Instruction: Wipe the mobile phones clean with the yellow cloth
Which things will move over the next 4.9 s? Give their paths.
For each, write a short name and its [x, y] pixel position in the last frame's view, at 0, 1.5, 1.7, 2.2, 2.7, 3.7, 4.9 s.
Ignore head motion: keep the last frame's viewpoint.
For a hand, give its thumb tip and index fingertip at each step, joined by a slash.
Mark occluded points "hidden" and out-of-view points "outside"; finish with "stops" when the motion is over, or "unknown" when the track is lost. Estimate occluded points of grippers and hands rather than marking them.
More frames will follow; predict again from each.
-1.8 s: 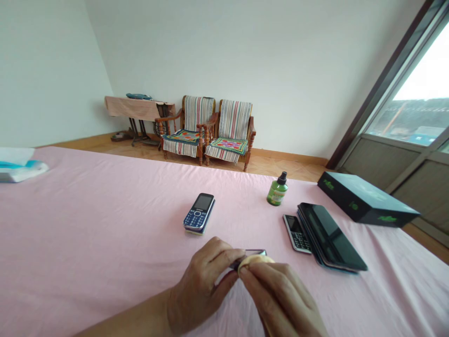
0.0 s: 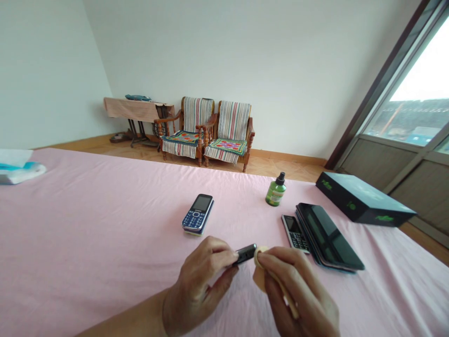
yellow cloth: [267, 277] [262, 270] [260, 267] [267, 279] [263, 285] [263, 288] [267, 289]
right hand: [271, 271]/[257, 261] [268, 276]/[251, 262] [262, 280]/[246, 267] [271, 272]/[256, 260] [266, 277]/[247, 264] stops

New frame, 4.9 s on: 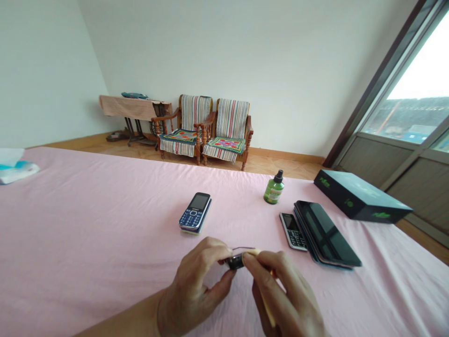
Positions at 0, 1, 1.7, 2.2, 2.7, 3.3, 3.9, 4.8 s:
yellow cloth: [264, 288] [267, 288] [254, 277] [268, 279] [256, 289] [255, 290] [254, 284] [259, 287]
left hand: [228, 269]/[235, 257] [229, 262]/[233, 254] [232, 264]/[237, 256] [229, 260]/[234, 252] [231, 265]/[236, 255] [232, 267]/[239, 259] [233, 268]/[239, 260] [229, 261]/[234, 253]
right hand: [261, 277]/[245, 260] [261, 271]/[247, 255] [250, 281]/[235, 262] [268, 265]/[253, 247] [258, 280]/[240, 261] [255, 278]/[238, 265] [256, 279]/[240, 265] [256, 276]/[243, 252]

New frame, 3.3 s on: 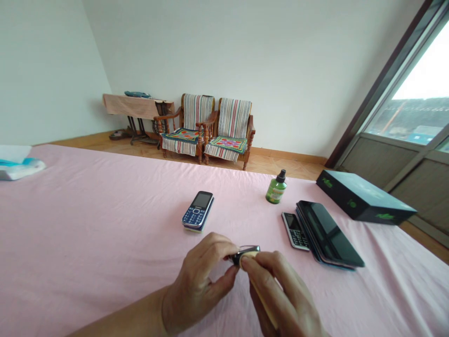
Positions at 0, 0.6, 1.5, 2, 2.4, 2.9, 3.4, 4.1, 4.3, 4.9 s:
yellow cloth: [259, 286] [258, 281] [262, 284] [256, 276] [263, 267] [262, 277] [265, 269] [276, 249] [272, 255] [264, 258]
left hand: [235, 264]/[242, 257] [236, 265]/[243, 258] [233, 258]/[238, 251] [228, 256]/[235, 251] [230, 256]/[235, 251] [230, 257]/[233, 251] [230, 264]/[237, 261] [231, 256]/[234, 253] [232, 253]/[235, 250] [229, 258]/[235, 254]
right hand: [259, 275]/[241, 262] [259, 277]/[244, 263] [259, 273]/[246, 250] [258, 255]/[244, 241] [269, 256]/[255, 237] [262, 251]/[249, 238] [263, 257]/[246, 242] [273, 240]/[265, 236] [267, 246]/[255, 237] [266, 241]/[257, 234]

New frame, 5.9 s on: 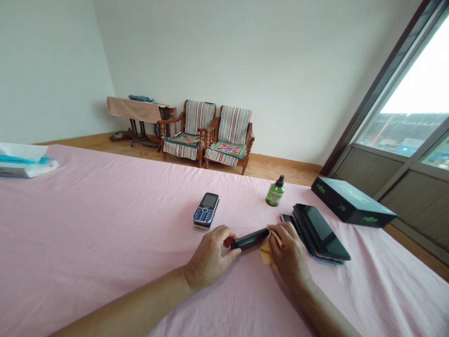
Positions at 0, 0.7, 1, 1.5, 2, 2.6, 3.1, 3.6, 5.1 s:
black mobile phone: [250, 239] [241, 244] [242, 244] [242, 241] [242, 242] [248, 237] stops
yellow cloth: [268, 249] [258, 261] [256, 246] [257, 255] [251, 241] [273, 252] [272, 252] [258, 253] [250, 252]
left hand: [234, 251]/[238, 247] [240, 249]/[237, 247] [240, 248]/[237, 247] [240, 246]/[237, 244] [240, 246]/[236, 245] [232, 240]/[244, 233] [233, 241]/[244, 235] [235, 245]/[243, 229] [241, 244]/[239, 241]
right hand: [273, 233]/[267, 229] [257, 250]/[245, 246] [259, 253]/[246, 251] [258, 250]/[245, 243] [257, 251]/[247, 251] [270, 231]/[266, 234] [270, 232]/[266, 235] [255, 245]/[243, 240] [249, 249]/[238, 241]

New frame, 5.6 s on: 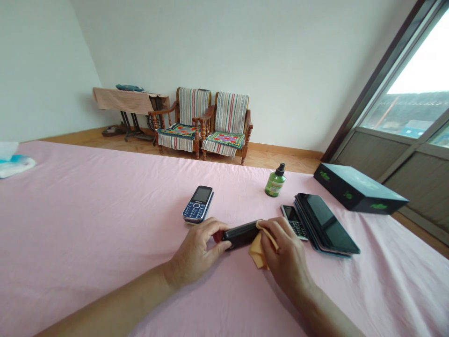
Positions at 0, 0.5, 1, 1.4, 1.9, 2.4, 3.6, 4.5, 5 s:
yellow cloth: [260, 249] [261, 249] [262, 249] [248, 253] [240, 262] [262, 250] [266, 245] [267, 242] [265, 247]
left hand: [230, 241]/[233, 233] [225, 240]/[236, 242] [227, 240]/[232, 233] [234, 249]/[235, 242] [232, 253]/[233, 250] [231, 252]/[231, 249] [226, 245]/[229, 244] [227, 245]/[228, 245] [228, 242]/[228, 242]
right hand: [265, 232]/[255, 227] [266, 228]/[259, 222] [268, 228]/[261, 221] [249, 242]/[236, 237] [242, 252]/[227, 242] [268, 227]/[260, 224] [269, 229]/[258, 227] [268, 226]/[257, 221] [268, 237]/[261, 245]

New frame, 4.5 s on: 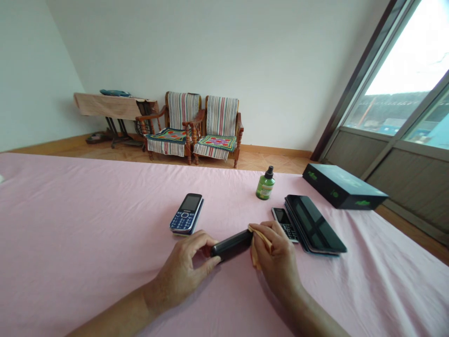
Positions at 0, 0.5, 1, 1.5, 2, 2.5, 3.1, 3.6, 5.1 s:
black mobile phone: [232, 244] [232, 243] [233, 233] [230, 249] [232, 242] [232, 248] [233, 254] stops
yellow cloth: [257, 249] [256, 254] [249, 262] [266, 256] [252, 282] [250, 303] [256, 251] hidden [236, 239]
left hand: [217, 256]/[218, 256] [217, 253]/[217, 252] [218, 242]/[216, 241] [219, 243]/[216, 248] [220, 255]/[219, 221] [225, 269]/[231, 236] [224, 281]/[236, 279] [228, 281]/[239, 286] [231, 281]/[241, 284]
right hand: [258, 233]/[247, 228] [259, 243]/[252, 252] [248, 240]/[240, 246] [255, 232]/[252, 237] [245, 264]/[234, 272] [238, 271]/[228, 280] [248, 229]/[240, 230] [240, 230]/[230, 235] [243, 240]/[230, 243]

